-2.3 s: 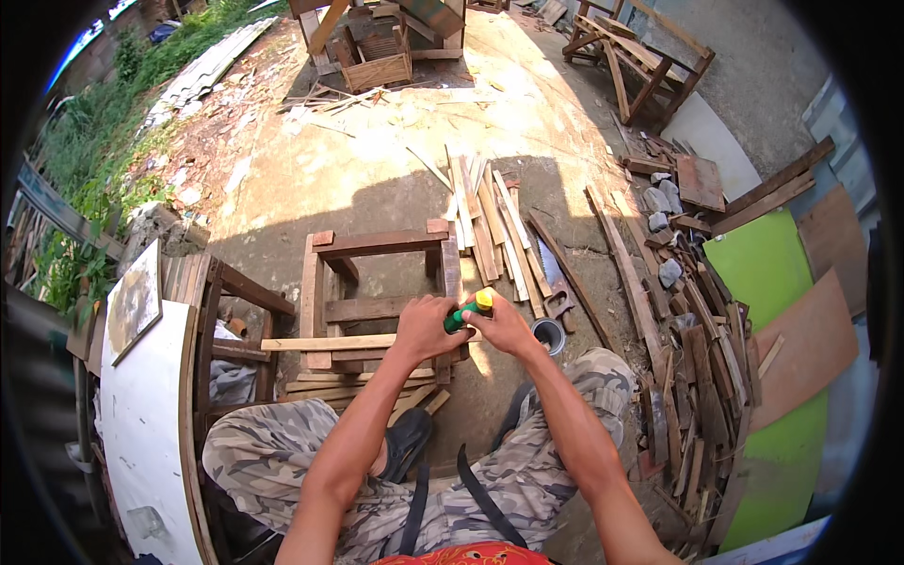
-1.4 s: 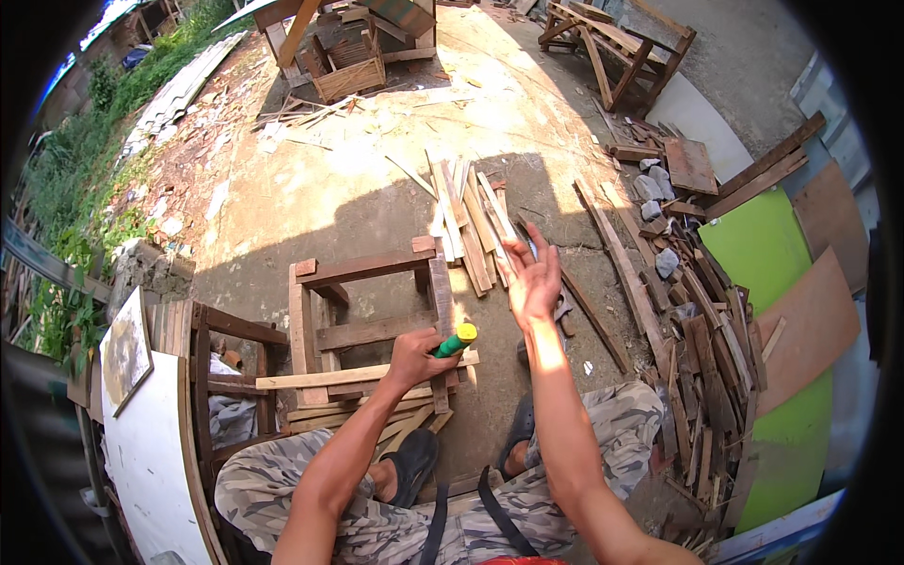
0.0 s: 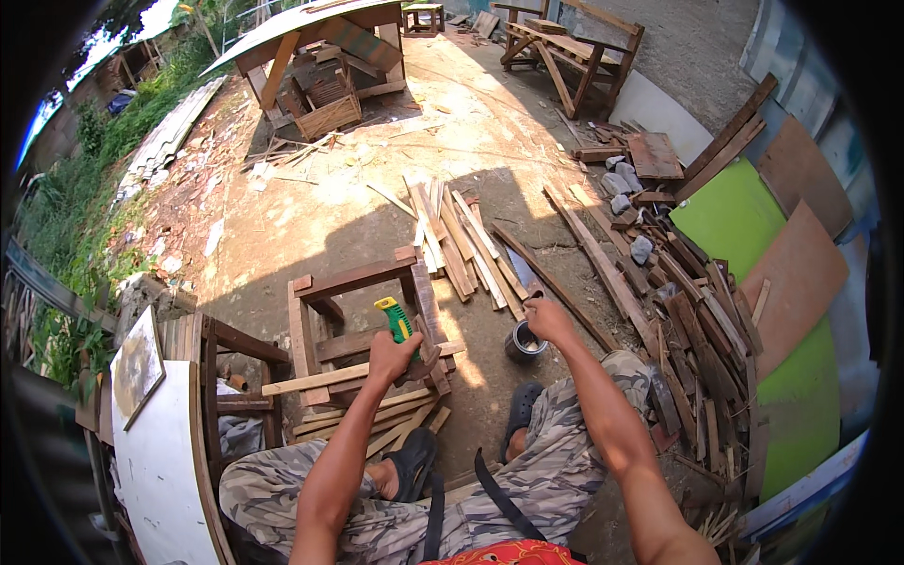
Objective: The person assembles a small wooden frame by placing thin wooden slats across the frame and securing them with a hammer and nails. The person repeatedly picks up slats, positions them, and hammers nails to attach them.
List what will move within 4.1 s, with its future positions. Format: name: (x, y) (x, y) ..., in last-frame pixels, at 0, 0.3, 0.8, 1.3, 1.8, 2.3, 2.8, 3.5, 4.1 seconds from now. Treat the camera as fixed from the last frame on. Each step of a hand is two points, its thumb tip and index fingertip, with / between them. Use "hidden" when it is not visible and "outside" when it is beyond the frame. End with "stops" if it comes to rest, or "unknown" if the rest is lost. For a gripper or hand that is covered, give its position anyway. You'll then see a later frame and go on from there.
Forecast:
claw hammer with green and yellow handle: (400, 328) (474, 348) (472, 328) (443, 367) (513, 306) (526, 312) (456, 370) (480, 342) (447, 340)
thin pale wooden slat: (360, 370) (360, 370) (360, 370) (360, 372) (382, 260) (367, 363) (368, 372) stops
short dark wooden block: (432, 359) (432, 359) (432, 359) (426, 347) (497, 272) (503, 281) (431, 352) (435, 355) (441, 360)
left hand: (418, 334)/(408, 347) (486, 362)/(464, 365) (389, 334)/(386, 346) (345, 368)/(310, 390) (375, 301)/(370, 292) (406, 366)/(402, 340) (404, 372)/(395, 345) (454, 377)/(425, 341) (461, 379)/(404, 344)
right hand: (530, 314)/(526, 305) (469, 335)/(465, 336) (452, 329)/(462, 329) (433, 378)/(447, 359) (494, 301)/(504, 290) (507, 309)/(518, 303) (439, 370)/(453, 363) (480, 298)/(488, 315) (467, 303)/(468, 320)

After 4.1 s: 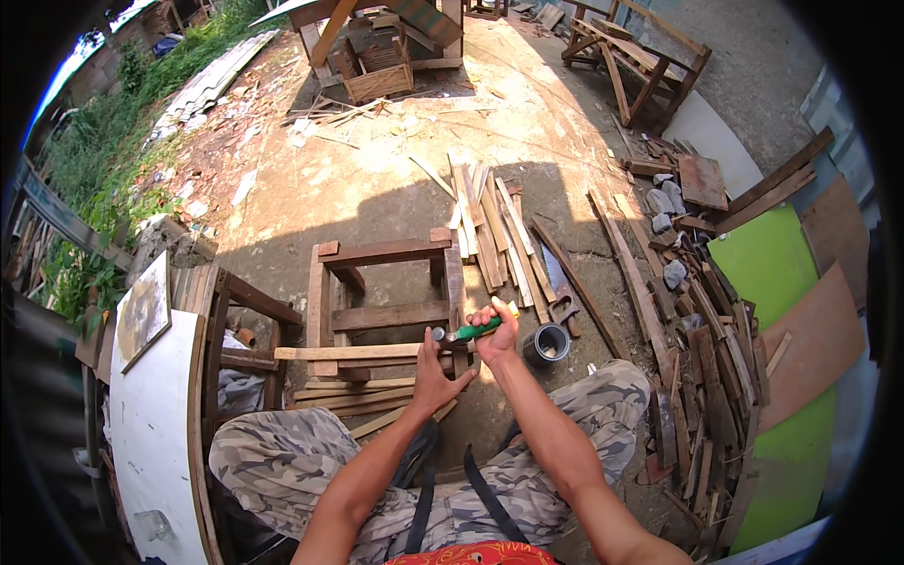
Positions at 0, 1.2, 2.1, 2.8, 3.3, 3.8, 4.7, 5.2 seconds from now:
claw hammer with green and yellow handle: (469, 332) (474, 332) (401, 322) (402, 336) (400, 352) (407, 332) (440, 334) (417, 345)
short dark wooden block: (459, 353) (462, 353) (462, 353) (462, 353) (462, 353) (462, 353) (465, 342) (514, 318)
left hand: (476, 374)/(424, 329) (472, 346)/(465, 337) (422, 324)/(422, 332) (422, 340)/(415, 350) (421, 353)/(416, 361) (426, 335)/(416, 349) (460, 342)/(452, 356) (425, 360)/(416, 342)
right hand: (496, 298)/(494, 316) (557, 286)/(515, 276) (491, 326)/(487, 319) (490, 370)/(488, 365) (477, 359)/(480, 357) (542, 338)/(544, 341) (468, 372)/(480, 361) (511, 348)/(523, 342)

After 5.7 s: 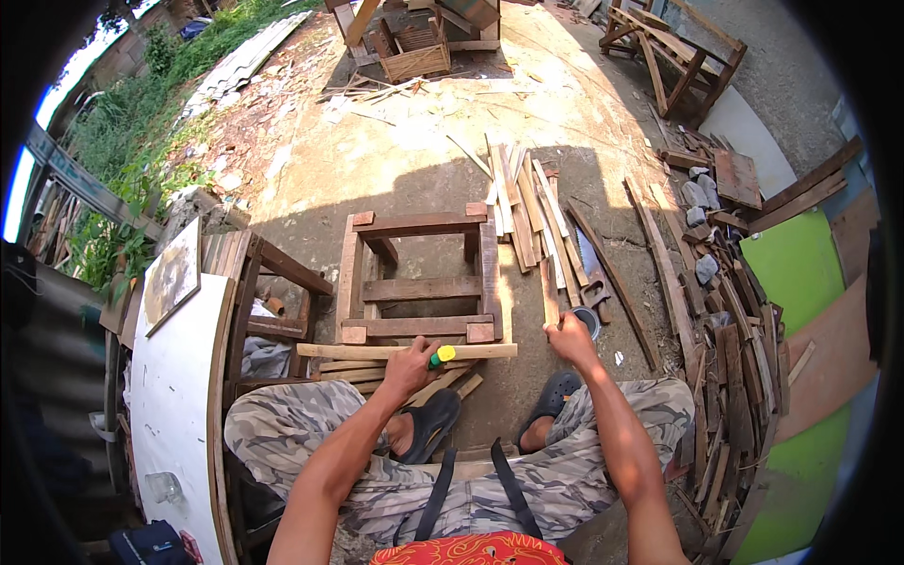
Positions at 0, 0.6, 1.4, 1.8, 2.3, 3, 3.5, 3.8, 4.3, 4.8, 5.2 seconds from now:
claw hammer with green and yellow handle: (435, 362) (429, 372) (445, 306) (453, 318) (450, 323) (455, 303) (462, 294) (442, 292) (453, 293) (520, 377) (524, 368)
thin pale wooden slat: hidden hidden hidden (563, 235) (560, 241) (627, 219) (474, 230) (416, 295) (401, 292) stops
short dark wooden block: (549, 295) (532, 345) (519, 370) stops
left hand: (440, 369)/(439, 343) (439, 383)/(427, 374) (463, 301)/(451, 321) (468, 317)/(454, 327) (466, 325)/(450, 333) (470, 303)/(457, 318) (480, 296)/(461, 307) (460, 295)/(442, 310) (478, 302)/(445, 320) (514, 390)/(507, 363) (472, 324)/(468, 302)
right hand: (546, 326)/(560, 319) (542, 375)/(543, 377) (539, 342)/(544, 340) (568, 296)/(573, 292) (581, 289)/(588, 287) (653, 252)/(655, 257) (578, 271)/(571, 287) (514, 305)/(515, 316) (497, 282)/(513, 276) (516, 355)/(500, 384) (525, 393)/(520, 376)

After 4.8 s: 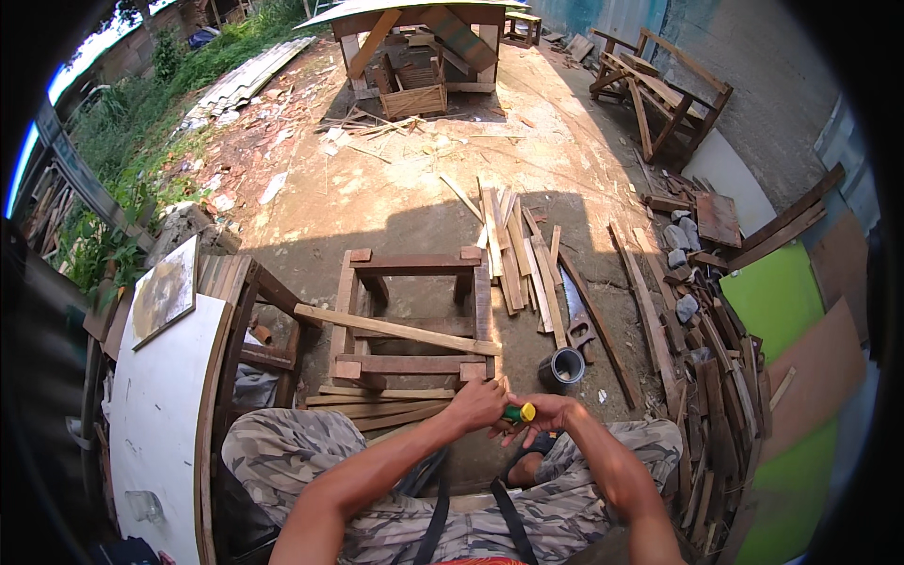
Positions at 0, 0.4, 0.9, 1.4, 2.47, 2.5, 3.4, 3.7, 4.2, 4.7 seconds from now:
claw hammer with green and yellow handle: (510, 414) (514, 406) (522, 355) (514, 346) (521, 340) (515, 346) (497, 351) (504, 353) (503, 349) (516, 346)
thin pale wooden slat: (397, 331) (396, 330) (395, 351) stops
left hand: (504, 427)/(496, 401) (465, 363)/(462, 342) (446, 358)/(439, 341) (441, 357)/(434, 343) stops
right hand: (508, 394)/(490, 421) (515, 429)/(510, 413) (515, 365)/(519, 359) (500, 356)/(510, 342) (505, 351)/(514, 338) (503, 353)/(512, 338) (492, 363)/(499, 344) (496, 356)/(506, 340) (496, 359)/(503, 342) (501, 353)/(510, 345)

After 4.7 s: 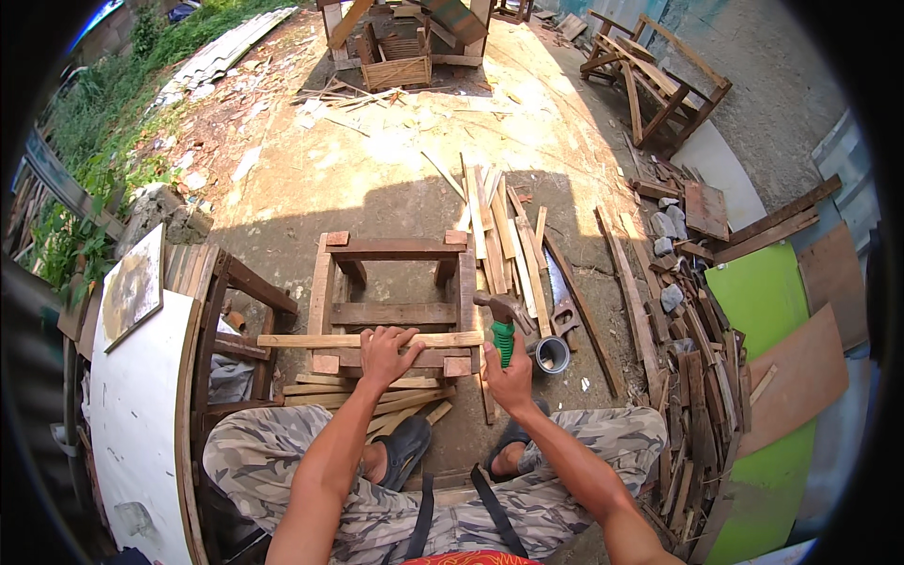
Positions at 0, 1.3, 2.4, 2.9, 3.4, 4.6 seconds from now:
claw hammer with green and yellow handle: (503, 339) (480, 353) (534, 328) (515, 337) (503, 349) (485, 370)
thin pale wooden slat: (370, 340) (369, 339) (359, 321) (363, 339) stops
left hand: (422, 346)/(414, 333) (422, 344)/(414, 331) (306, 307)/(309, 319) (341, 328)/(324, 328) (420, 348)/(423, 329) (428, 348)/(424, 331)
right hand: (488, 347)/(497, 338) (477, 365)/(488, 355) (522, 336)/(528, 330) (504, 350)/(517, 345) (493, 359)/(504, 350) (474, 372)/(482, 360)

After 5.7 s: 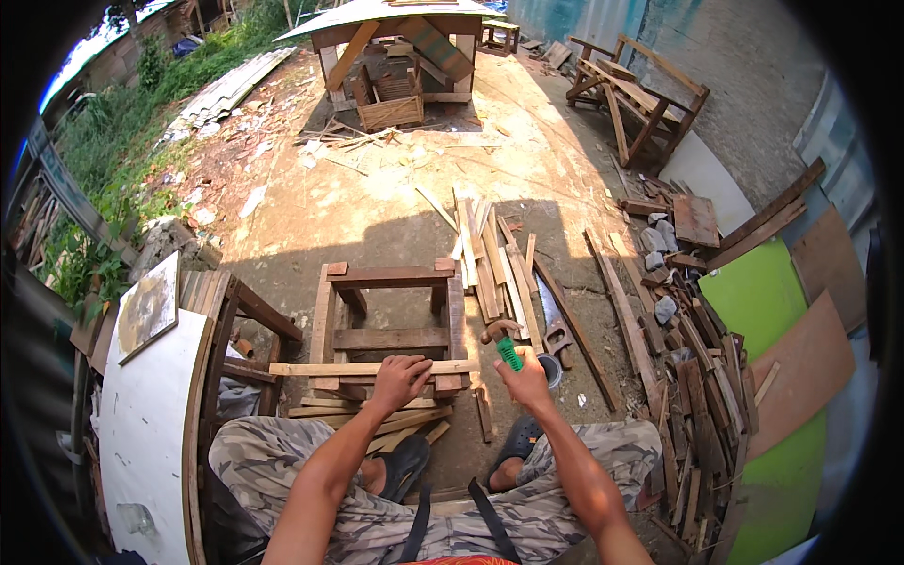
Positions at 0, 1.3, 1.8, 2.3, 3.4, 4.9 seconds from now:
claw hammer with green and yellow handle: (508, 353) (551, 371) (550, 385) (566, 332) (470, 369) (473, 353)
short dark wooden block: (483, 414) (483, 414) (481, 406) (505, 388) (445, 368) (453, 374)
left hand: (428, 377)/(429, 365) (486, 431)/(470, 436) (491, 432)/(477, 435) (495, 426)/(486, 405) (466, 385)/(442, 371) (470, 365)/(468, 353)
right hand: (499, 362)/(511, 357) (545, 372)/(543, 374) (545, 386)/(544, 386) (564, 334)/(561, 335) (478, 361)/(468, 365) (479, 312)/(473, 336)

